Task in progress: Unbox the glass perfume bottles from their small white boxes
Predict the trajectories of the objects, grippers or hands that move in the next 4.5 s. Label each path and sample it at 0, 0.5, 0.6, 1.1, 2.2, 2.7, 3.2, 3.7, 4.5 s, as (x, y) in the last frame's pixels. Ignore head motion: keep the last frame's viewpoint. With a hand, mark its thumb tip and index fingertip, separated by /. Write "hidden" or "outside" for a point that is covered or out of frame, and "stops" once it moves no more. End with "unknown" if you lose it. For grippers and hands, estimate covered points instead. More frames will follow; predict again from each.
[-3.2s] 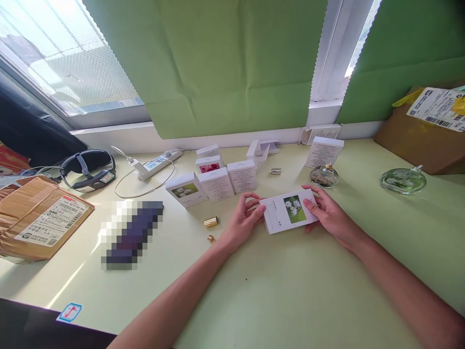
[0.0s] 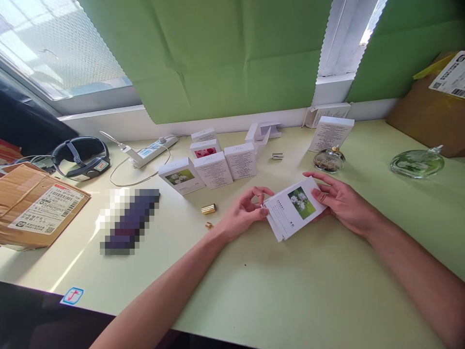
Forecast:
white perfume box with white flower picture: (296, 207) (299, 197) (299, 196) (296, 188) (300, 196) stops
left hand: (270, 209)/(261, 206) (270, 208)/(262, 197) (265, 204)/(260, 191) (259, 201)/(258, 180) (276, 214)/(272, 183) (277, 212)/(273, 189) (277, 215)/(270, 191) (278, 220)/(271, 193) (275, 215)/(276, 199)
right hand: (309, 188)/(305, 174) (316, 183)/(312, 169) (317, 181)/(314, 168) (303, 196)/(310, 172) (307, 212)/(300, 181) (310, 210)/(300, 185) (309, 211)/(299, 188) (308, 211)/(296, 194) (312, 206)/(298, 192)

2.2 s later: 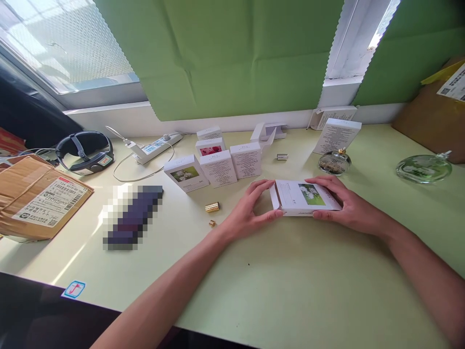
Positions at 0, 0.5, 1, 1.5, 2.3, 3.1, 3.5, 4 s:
white perfume box with white flower picture: (306, 197) (307, 198) (307, 200) (306, 202) (308, 199) (307, 206) (304, 212) (306, 217)
left hand: (281, 214)/(278, 182) (282, 212)/(278, 189) (283, 214)/(276, 190) (283, 219)/(276, 193) (281, 215)/(282, 199) (279, 212)/(279, 206) (282, 220)/(281, 198) (272, 204)/(285, 201)
right hand: (312, 213)/(305, 182) (315, 211)/(305, 185) (315, 212)/(304, 189) (313, 212)/(301, 195) (318, 207)/(304, 193) (317, 211)/(301, 197) (319, 219)/(300, 204) (332, 221)/(301, 205)

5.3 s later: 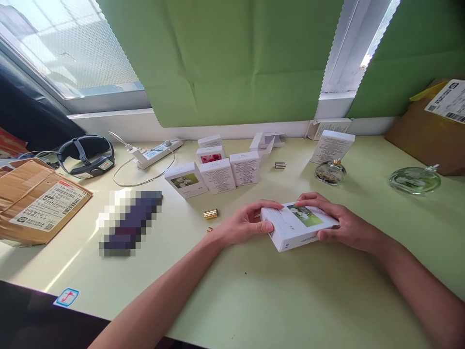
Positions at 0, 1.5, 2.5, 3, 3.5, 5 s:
white perfume box with white flower picture: (299, 224) (282, 182) stops
round glass perfume bottle with gold neck: (331, 173) (331, 175) (293, 205) (290, 205) stops
small gold spray nozzle: (209, 230) (209, 230) (259, 190) (281, 189) (289, 196) (287, 201)
left hand: (275, 230)/(283, 210) (264, 213)/(266, 194) (255, 193)/(261, 190) (279, 193)/(279, 187) (285, 200)/(288, 195) (287, 216)/(292, 198)
right hand: (315, 235)/(295, 208) (332, 183)/(333, 179) (298, 206)/(290, 203) (295, 213)/(289, 208) (294, 216)/(290, 209) (292, 217)/(287, 212)

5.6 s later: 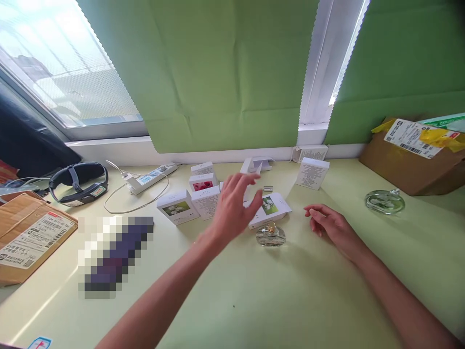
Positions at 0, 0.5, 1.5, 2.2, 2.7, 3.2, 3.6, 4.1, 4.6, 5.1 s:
white perfume box with white flower picture: (270, 207) (270, 207) (270, 207) (278, 207) (280, 183) (373, 292) (343, 274) (332, 273) stops
round glass perfume bottle with gold neck: (270, 236) (270, 236) (270, 236) (270, 236) (270, 236) (270, 236) (270, 236) (273, 234) (263, 213) (259, 212)
small gold spray nozzle: (272, 228) (272, 228) (272, 228) (272, 228) (272, 228) (272, 228) (272, 228) (272, 222) (261, 202) (262, 202)
plain white cardboard inner sleeve: (248, 167) (249, 167) (317, 190) (344, 191) (363, 200) (369, 200) (373, 200) (372, 201) (341, 213) (317, 221)
folded white cardboard insert: (263, 164) (263, 164) (304, 169) (321, 211) stops
left hand: (260, 191)/(260, 178) (247, 166)/(246, 159) (301, 193)/(300, 180) (277, 217)/(279, 202) (280, 197)/(281, 169) (371, 318)/(388, 254) (334, 290)/(329, 267) (266, 238)/(265, 227) (258, 219)/(251, 203) (311, 229)/(290, 196)
right hand: (311, 211)/(304, 212) (311, 210)/(307, 207) (329, 210)/(323, 194) (360, 190)/(345, 190) (362, 198)/(346, 194) unknown

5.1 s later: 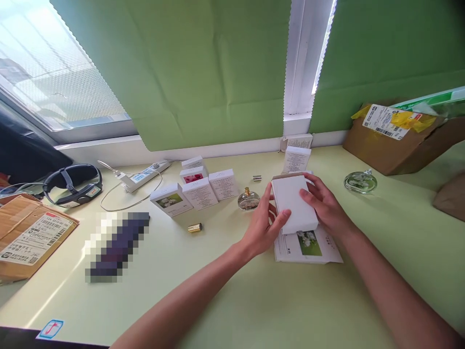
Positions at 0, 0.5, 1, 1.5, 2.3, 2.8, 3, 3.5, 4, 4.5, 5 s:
white perfume box with white flower picture: (307, 245) (307, 245) (307, 245) (312, 244) (272, 218) (271, 216) (269, 215) (268, 218) (267, 217) (263, 220) (259, 221)
plain white cardboard inner sleeve: (294, 203) (296, 204) (310, 193) (321, 174) (318, 179) (321, 178) (286, 170) (274, 180) (264, 189) (263, 191) (259, 192)
left hand: (288, 209)/(272, 182) (300, 242)/(290, 172) (292, 197)/(291, 182) (319, 264)/(314, 228) (278, 229)/(259, 189) (264, 222)/(264, 195) (262, 220)/(262, 198) (263, 224)/(256, 200) (262, 222)/(258, 203) (256, 215)/(252, 199) (250, 212)/(252, 204)
right hand: (301, 191)/(299, 176) (301, 188)/(300, 176) (301, 205)/(306, 166) (319, 183)/(316, 178) (311, 194)/(306, 180) (306, 197)/(296, 190) (283, 184)/(273, 171) unknown

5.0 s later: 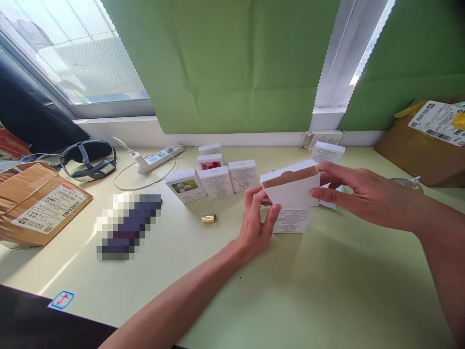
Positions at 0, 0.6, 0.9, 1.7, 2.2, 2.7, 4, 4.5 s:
plain white cardboard inner sleeve: (292, 186) (289, 185) (286, 182) (291, 183) (297, 190) (297, 199) (292, 204) (293, 202)
left hand: (276, 208)/(278, 199) (271, 207)/(274, 194) (268, 205)/(272, 191) (273, 206)/(266, 181) (276, 212)/(270, 185) (281, 216)/(271, 187) (291, 223)/(292, 211) (290, 222)/(294, 213)
right hand: (311, 190)/(311, 188) (306, 189)/(297, 176) (302, 187)/(293, 171) (306, 190)/(300, 178) (319, 181)/(312, 173) (318, 185)/(322, 193) (306, 203)/(313, 201) (300, 212)/(292, 202)

